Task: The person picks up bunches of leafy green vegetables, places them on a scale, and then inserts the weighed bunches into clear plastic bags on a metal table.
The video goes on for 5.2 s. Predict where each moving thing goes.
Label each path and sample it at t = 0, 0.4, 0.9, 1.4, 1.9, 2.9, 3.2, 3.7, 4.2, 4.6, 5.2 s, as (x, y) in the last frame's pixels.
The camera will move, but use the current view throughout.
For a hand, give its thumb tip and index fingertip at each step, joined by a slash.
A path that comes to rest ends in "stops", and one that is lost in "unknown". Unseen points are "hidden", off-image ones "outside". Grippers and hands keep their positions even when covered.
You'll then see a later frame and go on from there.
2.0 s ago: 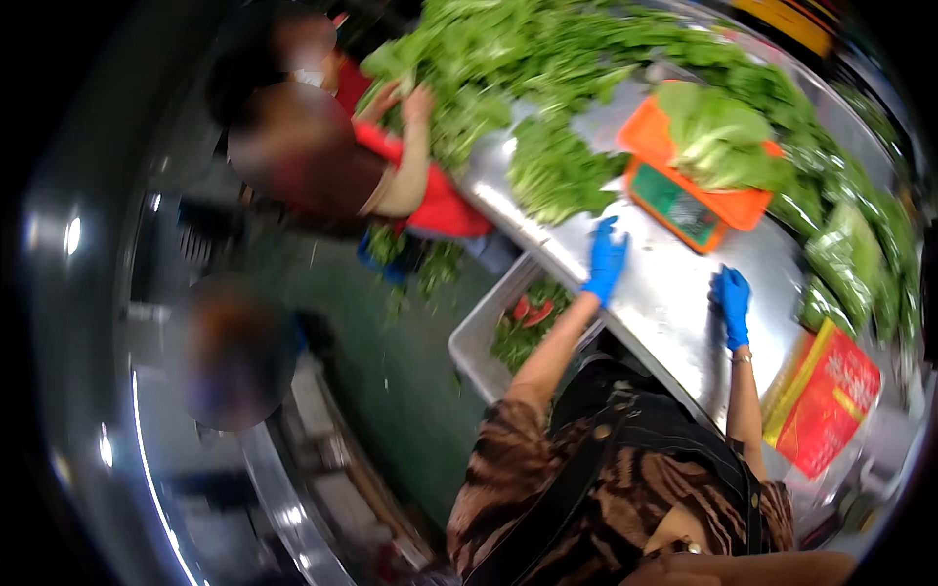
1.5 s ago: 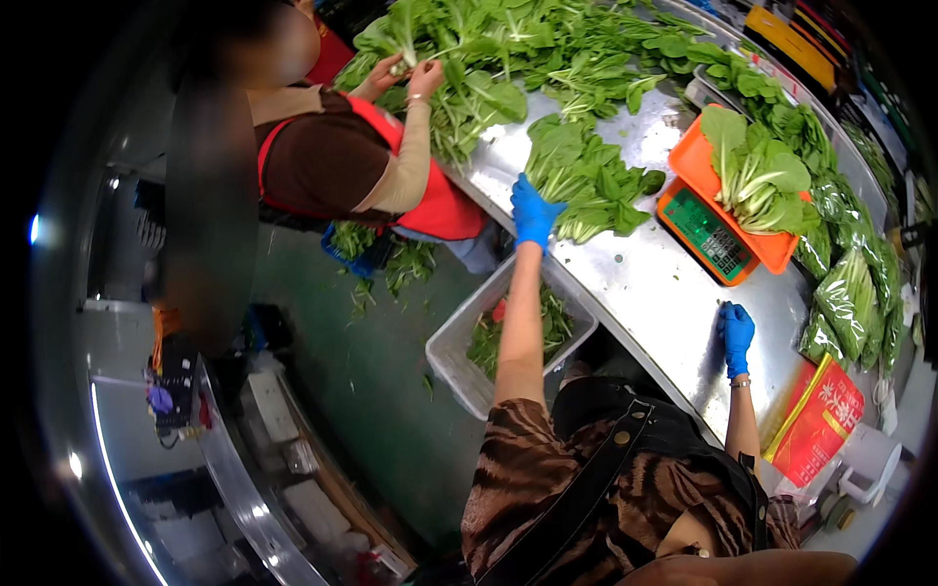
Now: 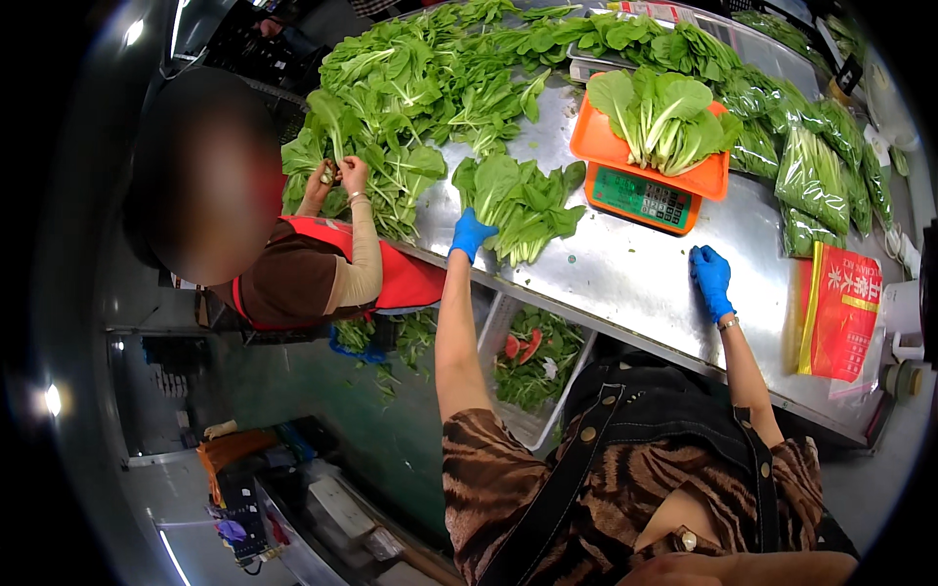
handful of leafy greens: (490, 190) (490, 183) (488, 185) (544, 66) (601, 99) hidden hidden hidden hidden hidden hidden
small bunch of leafy greens: hidden hidden hidden hidden hidden (516, 202) (516, 202) (486, 192) (468, 120) (628, 100) (620, 99)
red and yellow rice bag: (841, 312) (841, 312) (841, 312) (841, 312) (841, 312) (782, 276) (758, 277) stops
left hand: (499, 230)/(479, 216) (490, 219)/(480, 214) (470, 203)/(476, 201) (579, 114)/(569, 102) (616, 134)/(578, 143) (503, 196)/(493, 195) (504, 248)/(489, 233) (487, 230)/(486, 226) (521, 162)/(515, 159) (643, 154)/(629, 135) (639, 149)/(626, 128)
right hand: (695, 250)/(695, 265) (697, 250)/(697, 265) (692, 250)/(693, 263) (697, 252)/(697, 264) (734, 259)/(735, 256) (745, 300)/(752, 282) (714, 284)/(718, 274) stops

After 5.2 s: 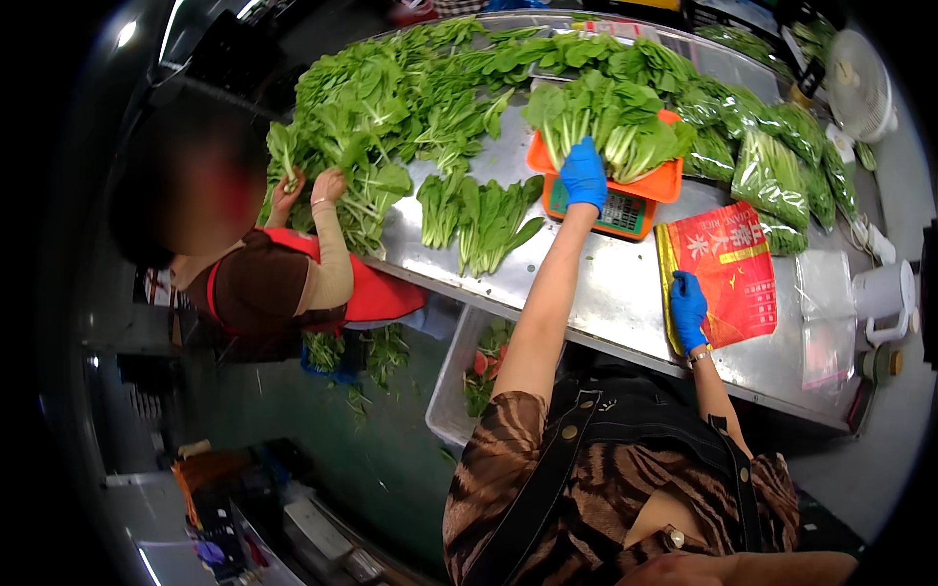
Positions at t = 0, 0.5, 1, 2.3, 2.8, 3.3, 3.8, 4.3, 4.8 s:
large bunch of leafy greens: (613, 125) (613, 125) (613, 125) (613, 125) (613, 125) (613, 125) (605, 129) (577, 122) (594, 123)
leafy green sprig: hidden (476, 214) (493, 215) (574, 214) (580, 225) (618, 110) hidden hidden hidden
left hand: (599, 160)/(587, 141) (484, 255)/(473, 252) (483, 242)/(479, 243) (542, 269)/(535, 258) (531, 273)/(528, 268) (490, 244)/(490, 240) (583, 139)/(563, 130) (560, 122)/(537, 110) (589, 128)/(585, 112)
right hand: (678, 282)/(678, 277) (681, 283)/(682, 277) (684, 284)/(685, 278) (611, 215)/(611, 207) (556, 259)/(548, 259) (599, 132)/(605, 147) (618, 139)/(621, 145) (590, 121)/(612, 121) (607, 108)/(603, 113)

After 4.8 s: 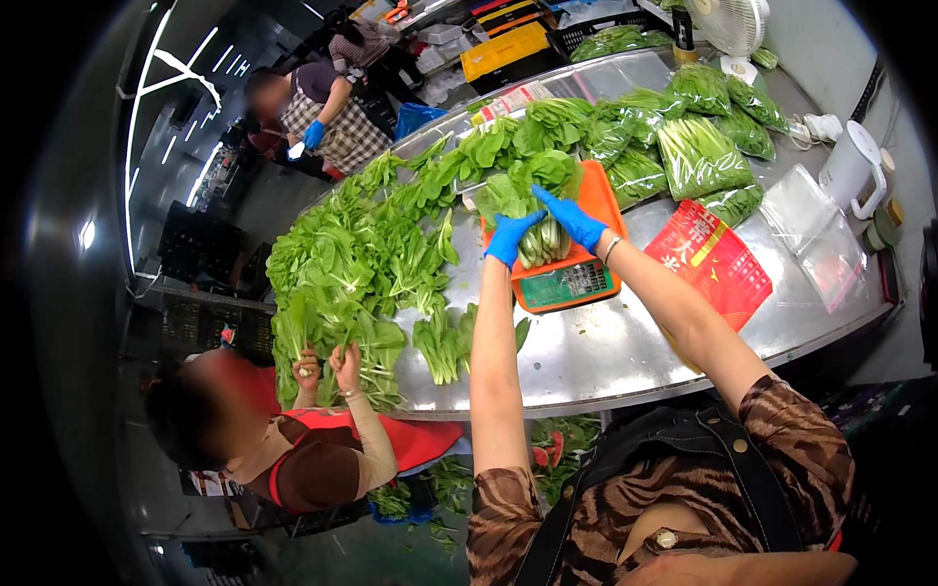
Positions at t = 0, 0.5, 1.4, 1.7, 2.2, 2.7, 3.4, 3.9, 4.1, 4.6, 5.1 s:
large bunch of leafy greens: (536, 205) (553, 199) (548, 175) (563, 180) (588, 202) (588, 183) (711, 277) (708, 286) (700, 284) (704, 282) (688, 283)
red and yellow rice bag: (708, 275) (708, 275) (708, 275) (708, 275) (708, 275) (708, 275) (708, 275) (708, 275) (708, 275) (708, 275) (694, 294)
left hand: (533, 214)/(523, 201) (556, 206)/(548, 194) (565, 221)/(553, 199) (580, 227)/(571, 208) (573, 221)/(574, 205) (602, 228)/(594, 208) (731, 311)/(725, 295) (697, 307)/(687, 296) (711, 306)/(680, 283) (697, 311)/(652, 271) (691, 317)/(646, 274)
right hand: (536, 194)/(537, 196) (561, 216)/(565, 199) (562, 211)/(560, 191) (577, 219)/(574, 198) (600, 228)/(592, 209) (601, 234)/(590, 218) (723, 308)/(714, 284) (706, 310)/(699, 290) (693, 314)/(689, 296) (705, 300)/(683, 303) (718, 341)/(713, 327)

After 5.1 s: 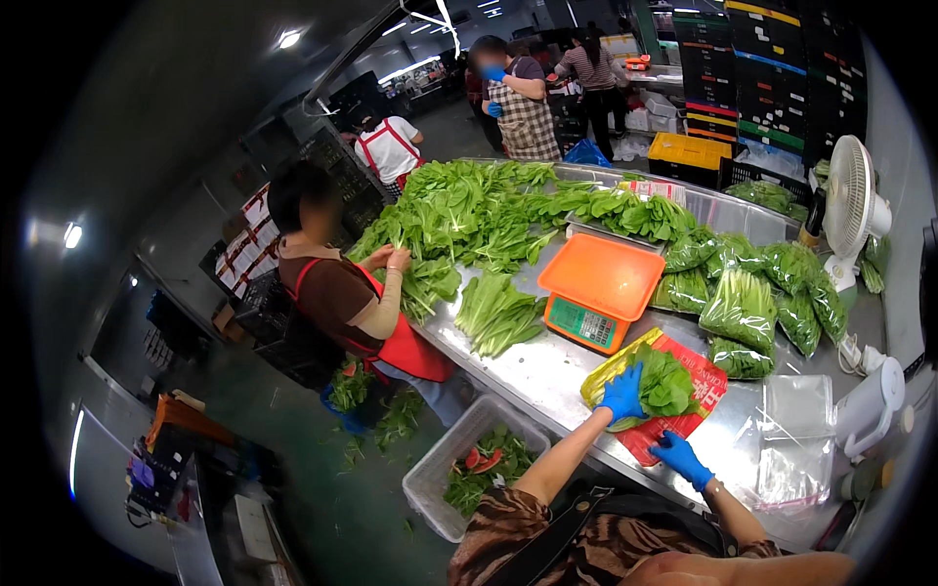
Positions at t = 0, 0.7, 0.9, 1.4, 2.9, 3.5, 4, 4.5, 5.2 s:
red and yellow rice bag: (660, 398) (668, 402) (665, 402) (659, 407) (655, 423) (665, 404) (772, 522) (761, 565) (744, 458)
clear plastic bag: hidden hidden hidden hidden hidden hidden (804, 464) (797, 476) (652, 422)
left hand: (647, 418)/(638, 361) (633, 406)/(648, 386) (633, 394)/(640, 388) (638, 392)/(656, 375) (634, 422)/(646, 388) (661, 412)/(645, 377) (761, 470)/(772, 442) (775, 463)/(772, 462) (657, 448)/(657, 433)
right hand: (651, 449)/(658, 440) (639, 402)/(630, 395) (634, 396)/(629, 390) (633, 402)/(637, 379) (633, 429)/(648, 378) (663, 394)/(681, 362) (788, 514)/(796, 500) (778, 566)/(782, 557) (739, 461)/(770, 426)

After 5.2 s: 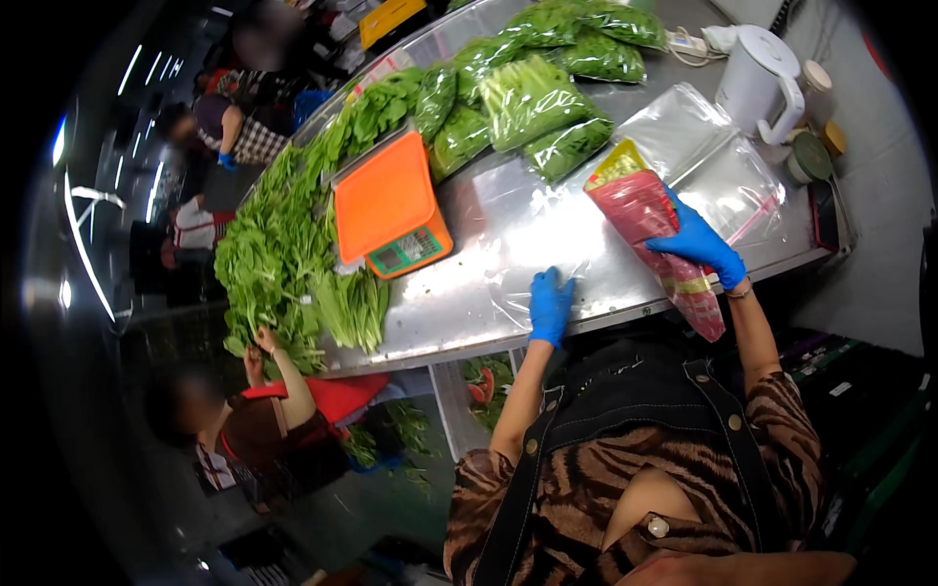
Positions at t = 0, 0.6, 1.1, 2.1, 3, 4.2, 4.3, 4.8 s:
red and yellow rice bag: (655, 234) (620, 267) (623, 268) (593, 267) (573, 264) (550, 254) (560, 238) (574, 250)
clear plastic bag: (535, 278) (502, 220) (499, 224) (500, 239) (479, 240) (478, 216) (498, 201) (506, 215)
left hand: (570, 283)/(557, 270) (538, 236)/(516, 213) (541, 262)/(540, 259) (528, 231)/(528, 224) (531, 211)/(529, 204) (521, 227)/(503, 210) (535, 241)/(521, 222) (535, 256)/(568, 249)
right hand: (651, 244)/(656, 182) (612, 280)/(587, 223) (608, 281)/(588, 227) (573, 279)/(550, 226) (541, 251)/(529, 212) (531, 240)/(526, 181) (536, 230)/(535, 172) (548, 247)/(544, 189)

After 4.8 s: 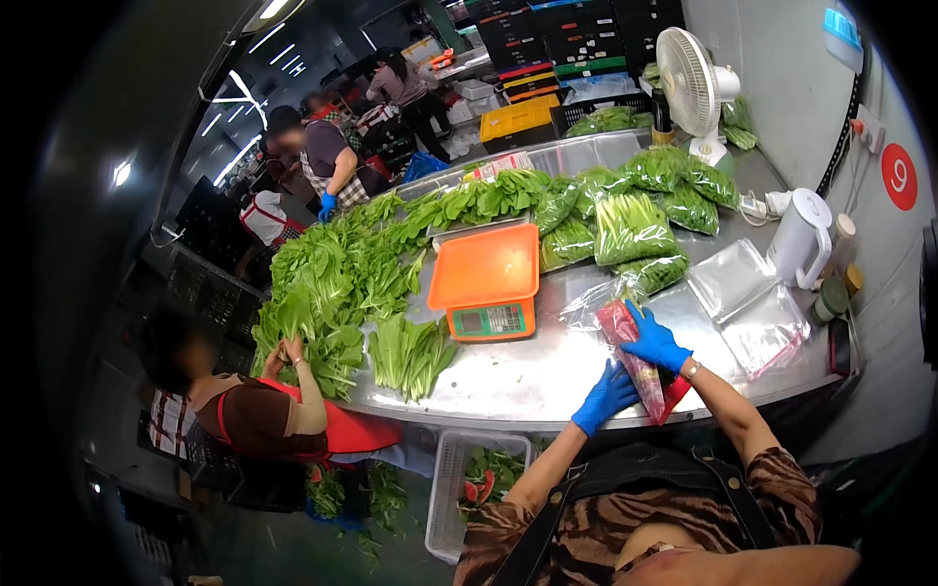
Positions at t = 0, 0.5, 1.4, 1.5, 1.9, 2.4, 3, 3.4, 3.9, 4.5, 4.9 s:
red and yellow rice bag: (639, 359) (626, 352) (621, 348) (617, 355) (607, 360) (609, 363) (629, 341) (644, 348) (664, 349) (671, 326) (667, 335)
clear plastic bag: (601, 311) (592, 306) (599, 313) (593, 313) (590, 335) (583, 326) (607, 312) (617, 321) (631, 336) (640, 329) (638, 338)
left hand: (607, 356)/(631, 360) (578, 361)/(590, 351) (595, 343)/(620, 347) (585, 338)/(620, 338) (623, 383)/(620, 390) (624, 339)/(620, 336) (678, 336)/(672, 335) (673, 316)/(668, 315) (692, 312)/(686, 310) (669, 352)/(627, 292) (666, 360)/(627, 295)
right hand: (619, 351)/(628, 303) (611, 340)/(623, 294) (617, 336)/(619, 299) (607, 344)/(604, 310) (592, 352)/(584, 321) (600, 359)/(594, 331) (649, 356)/(646, 323) (637, 350)/(623, 321) (646, 347)/(626, 327) (634, 326)/(629, 321) (628, 333)/(624, 337)

